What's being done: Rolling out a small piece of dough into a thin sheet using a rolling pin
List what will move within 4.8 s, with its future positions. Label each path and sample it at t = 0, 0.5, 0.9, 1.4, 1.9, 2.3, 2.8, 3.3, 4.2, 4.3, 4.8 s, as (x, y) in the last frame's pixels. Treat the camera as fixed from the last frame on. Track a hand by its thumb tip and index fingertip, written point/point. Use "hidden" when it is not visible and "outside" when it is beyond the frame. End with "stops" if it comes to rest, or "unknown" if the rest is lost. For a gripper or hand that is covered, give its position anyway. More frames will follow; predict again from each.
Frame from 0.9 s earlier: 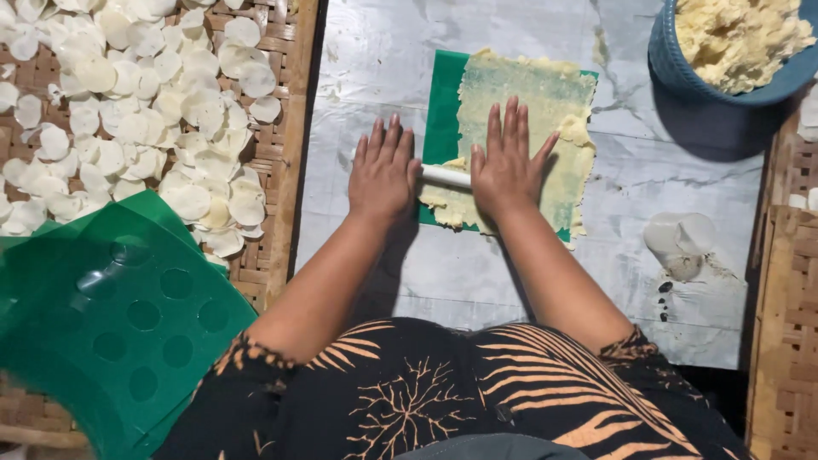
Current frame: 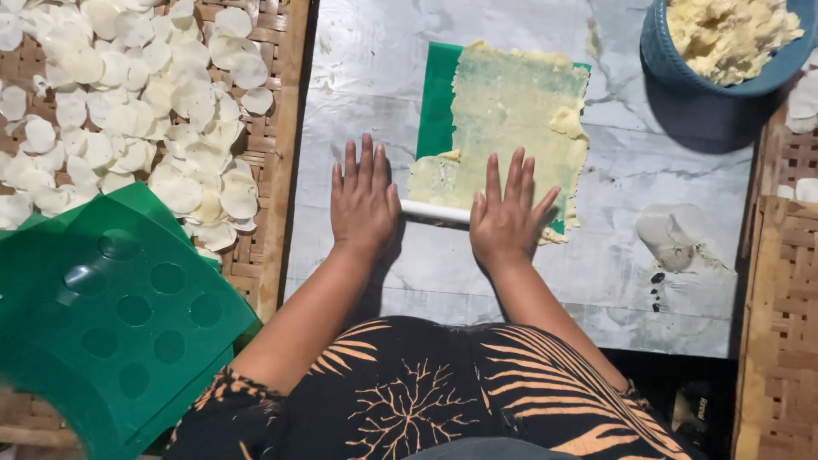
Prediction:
white rolling pin: (435, 212) (434, 189) (434, 199) (437, 140) (433, 192) (431, 196) (431, 197) (432, 195) (421, 199) (425, 187) (433, 148)
small lump of yellow dough: (566, 123) (566, 123) (566, 123) (566, 123) (566, 123) (568, 111) (567, 115) (600, 115) (450, 146) stops
left hand: (395, 186)/(381, 147) (400, 139)/(381, 98) (395, 208)/(380, 170) (409, 86)/(388, 46) (396, 198)/(380, 157) (396, 211)/(379, 171) (396, 210)/(378, 171) (397, 209)/(379, 169) (375, 189)/(385, 178) (368, 183)/(378, 171) (403, 146)/(394, 113)
right hand: (478, 196)/(493, 156) (478, 147)/(497, 107) (463, 219)/(486, 180) (467, 97)/(499, 57) (460, 210)/(488, 167) (555, 142)/(558, 124) (574, 111)/(579, 113) (624, 116)/(631, 111) (471, 147)/(463, 143) (474, 173)/(476, 177) (483, 135)/(496, 98)

